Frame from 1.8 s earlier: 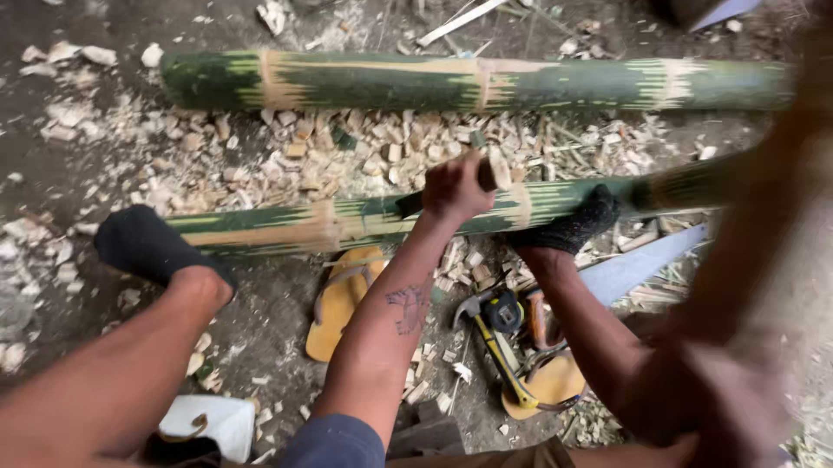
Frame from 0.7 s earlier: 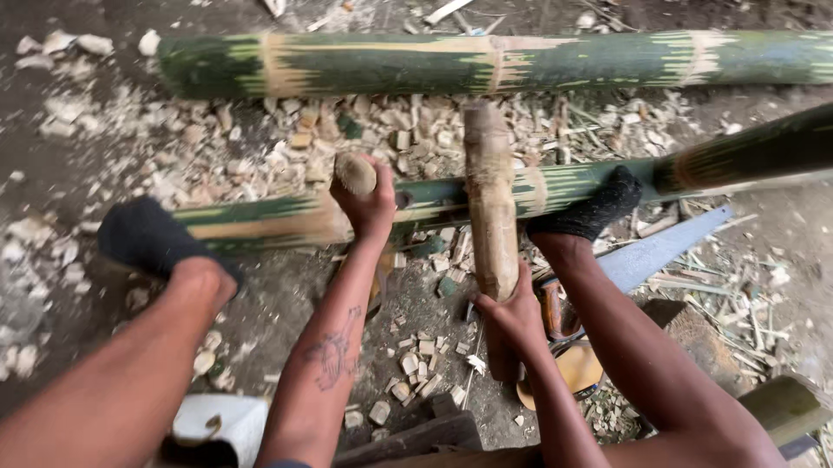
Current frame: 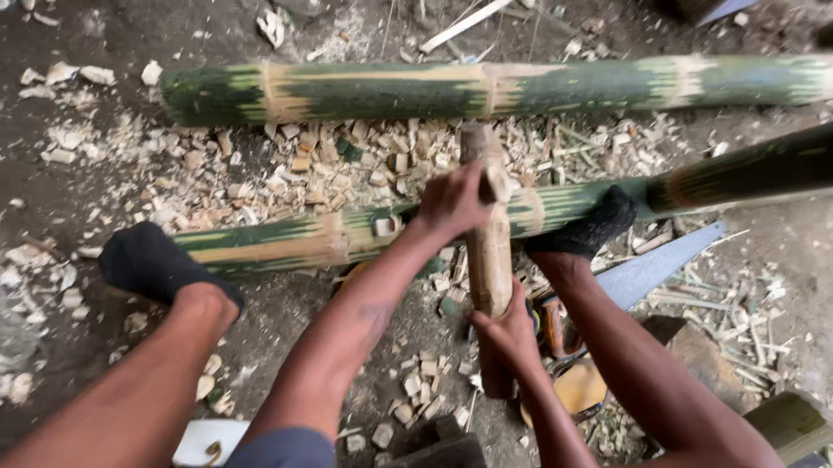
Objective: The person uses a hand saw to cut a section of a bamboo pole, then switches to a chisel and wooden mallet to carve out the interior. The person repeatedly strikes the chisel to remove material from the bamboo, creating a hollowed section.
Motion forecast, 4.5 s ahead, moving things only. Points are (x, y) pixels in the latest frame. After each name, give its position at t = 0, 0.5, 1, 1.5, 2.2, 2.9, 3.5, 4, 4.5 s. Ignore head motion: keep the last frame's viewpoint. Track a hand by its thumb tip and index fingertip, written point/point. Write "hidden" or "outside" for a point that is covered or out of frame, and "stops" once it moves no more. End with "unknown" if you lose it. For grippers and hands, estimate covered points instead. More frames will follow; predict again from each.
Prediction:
wooden-handled chisel: (461, 196) (390, 152) (392, 159) (391, 160) (410, 184) (445, 190) (446, 195) (434, 182) (356, 213)
wooden club mallet: (489, 254) (490, 251) (489, 247) (491, 246) (509, 241) outside (805, 233) (632, 225) (504, 242)
left hand: (483, 187)/(470, 172) (410, 127)/(401, 118) (411, 142)/(407, 141) (405, 142)/(404, 143) (435, 171)/(427, 158) (466, 184)/(455, 168) (466, 189)/(450, 165) (455, 183)/(438, 161) (371, 176)/(349, 170)
right hand: (472, 321)/(511, 281) (470, 316)/(512, 276) (472, 318)/(516, 276) (475, 319)/(517, 277) (491, 322)/(535, 266) (686, 343)/(785, 237) (578, 316)/(657, 240) (551, 318)/(642, 256) (489, 303)/(532, 253)

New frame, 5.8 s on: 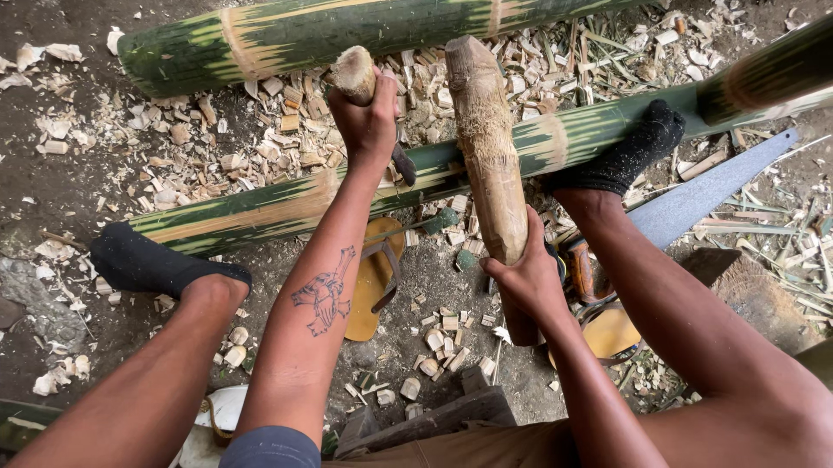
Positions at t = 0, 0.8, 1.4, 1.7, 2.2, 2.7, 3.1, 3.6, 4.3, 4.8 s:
wooden-handled chisel: (370, 110) (383, 131) (420, 147) (413, 161) (410, 183) (316, 113) (402, 121) (408, 125) (422, 156) (428, 168)
wooden club mallet: (493, 179) (510, 154) (684, 175) (471, 161) (462, 189) (497, 213) (494, 208) (496, 208) (557, 161) (522, 153)
left hand: (387, 74)/(393, 88) (406, 105)/(406, 106) (445, 137)/(435, 120) (442, 134)/(440, 125) (445, 145)/(437, 128) (312, 73)/(309, 83) (423, 110)/(424, 108) (438, 110)/(436, 113) (446, 151)/(447, 137) (454, 163)/(449, 152)
right hand: (489, 264)/(532, 205) (507, 262)/(551, 183) (584, 323)/(714, 192) (533, 287)/(578, 187) (500, 307)/(540, 217) (491, 300)/(538, 238) (490, 293)/(536, 230) (493, 295)/(540, 231) (547, 334)/(649, 222) (544, 350)/(616, 239)

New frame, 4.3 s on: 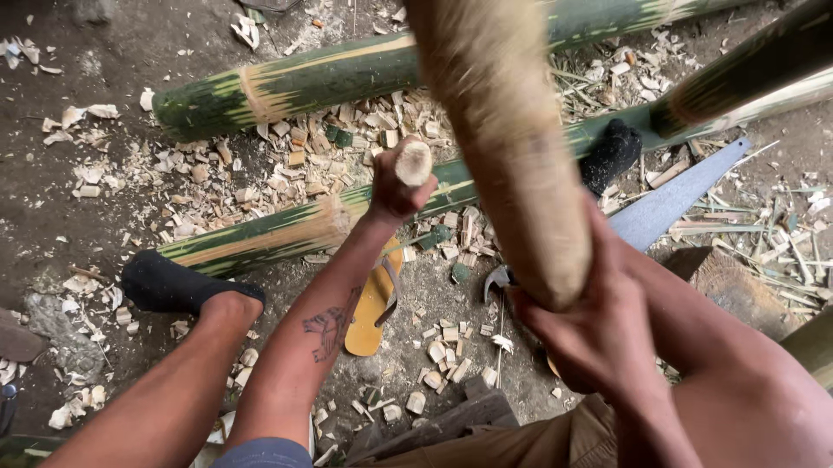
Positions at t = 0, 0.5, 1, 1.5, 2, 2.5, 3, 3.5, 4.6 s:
wooden-handled chisel: (410, 173) (416, 184) (414, 176) (423, 172) (370, 184) (386, 188) (324, 151) (467, 156) (457, 154)
wooden club mallet: (514, 156) (486, 150) (476, 169) (491, 181) (486, 209) (489, 207) (502, 214) (551, 122) (546, 132)
left hand: (430, 167)/(430, 155) (439, 179)/(433, 170) (433, 178)/(426, 153) (443, 165)/(439, 159) (375, 167)/(373, 171) (399, 168)/(391, 170) (346, 133)/(335, 128) (495, 147)/(477, 139) (487, 144)/(461, 128)
right hand: (521, 300)/(591, 199) (520, 314)/(566, 214) (492, 299)/(540, 204) (483, 285)/(530, 215) (488, 286)/(528, 230) (487, 280)/(524, 222) (495, 289)/(538, 233) (522, 265)/(568, 208) (518, 271)/(573, 197)

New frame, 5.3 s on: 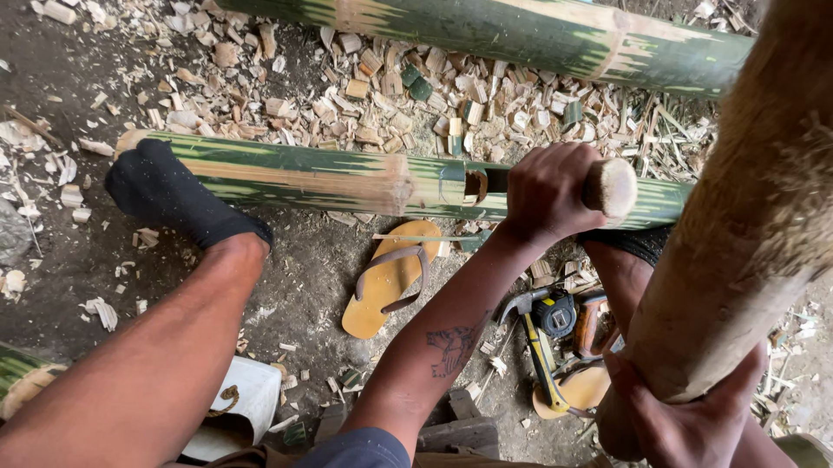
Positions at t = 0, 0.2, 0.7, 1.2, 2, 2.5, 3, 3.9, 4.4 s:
wooden-handled chisel: (566, 185) (562, 185) (557, 134) (538, 164) (535, 158) (535, 146) (578, 182) (552, 156) (537, 176)
wooden club mallet: (742, 234) (724, 226) (716, 222) (652, 193) (639, 183) (636, 172) (784, 319) (783, 409) (744, 232)
left hand: (610, 185)/(588, 165) (616, 186)/(592, 162) (615, 110)/(593, 104) (604, 157)/(570, 147) (597, 139)/(571, 132) (586, 136)/(572, 120) (616, 183)/(614, 160) (596, 149)/(576, 139) (584, 163)/(566, 144)
right hand: (616, 365)/(736, 312) (612, 364)/(729, 307) (613, 367)/(724, 305) (603, 338)/(705, 271) (606, 325)/(681, 261) (601, 312)/(669, 251) (691, 378)/(823, 340) (577, 254)/(645, 184) (620, 339)/(702, 288)

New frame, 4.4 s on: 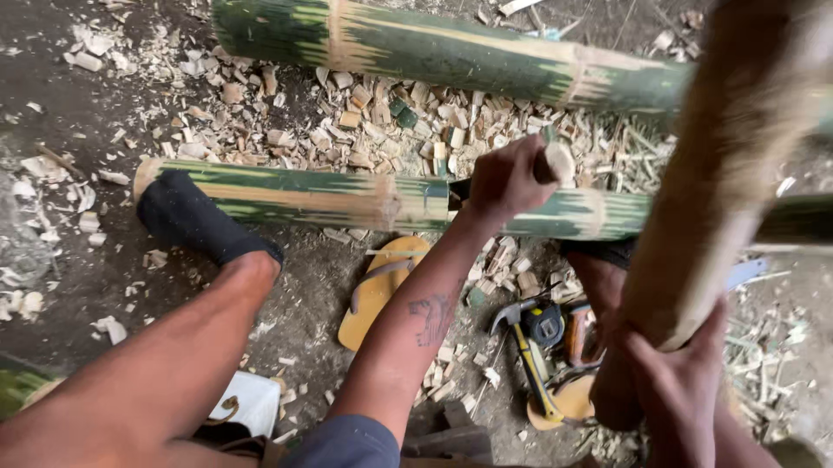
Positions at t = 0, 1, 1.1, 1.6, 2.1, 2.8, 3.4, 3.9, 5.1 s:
wooden-handled chisel: (518, 174) (380, 127) (369, 141) (377, 141) (382, 138) (386, 146) (396, 139) (401, 144) (467, 132)
wooden club mallet: (703, 208) (531, 222) (528, 228) (532, 220) (532, 220) (612, 86) outside hidden (584, 225)
left hand: (559, 160)/(541, 144) (399, 113)/(379, 89) (383, 118)/(376, 113) (382, 127)/(376, 125) (391, 119)/(390, 117) (401, 125)/(398, 120) (413, 119)/(405, 109) (419, 127)/(409, 117) (495, 133)/(490, 120)
right hand: (601, 316)/(675, 265) (503, 298)/(553, 253) (503, 297)/(554, 253) (504, 295)/(556, 252) (503, 296)/(555, 254) (510, 271)/(730, 92) unknown

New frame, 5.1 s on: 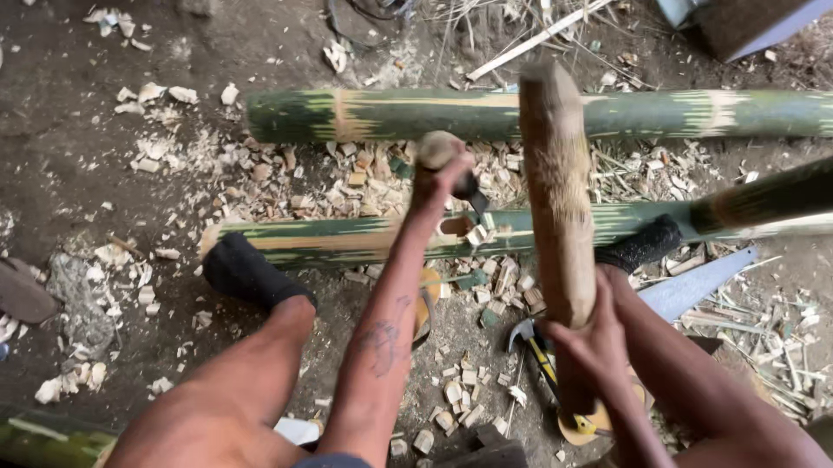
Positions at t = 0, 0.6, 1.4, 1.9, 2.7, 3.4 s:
wooden-handled chisel: (450, 169) (427, 169) (449, 158) (423, 170) (464, 162) (502, 154)
wooden club mallet: (562, 227) (530, 254) (527, 252) (687, 156) (456, 171) (536, 251)
left hand: (472, 166)/(467, 158) (444, 139)/(438, 142) (473, 139)/(461, 134) (449, 158)/(442, 152) (466, 183)/(461, 168) (529, 157)/(520, 142)
right hand: (541, 324)/(588, 268) (515, 322)/(555, 280) (517, 325)/(551, 283) (593, 261)/(689, 176) (541, 266)/(529, 194) (519, 317)/(557, 276)

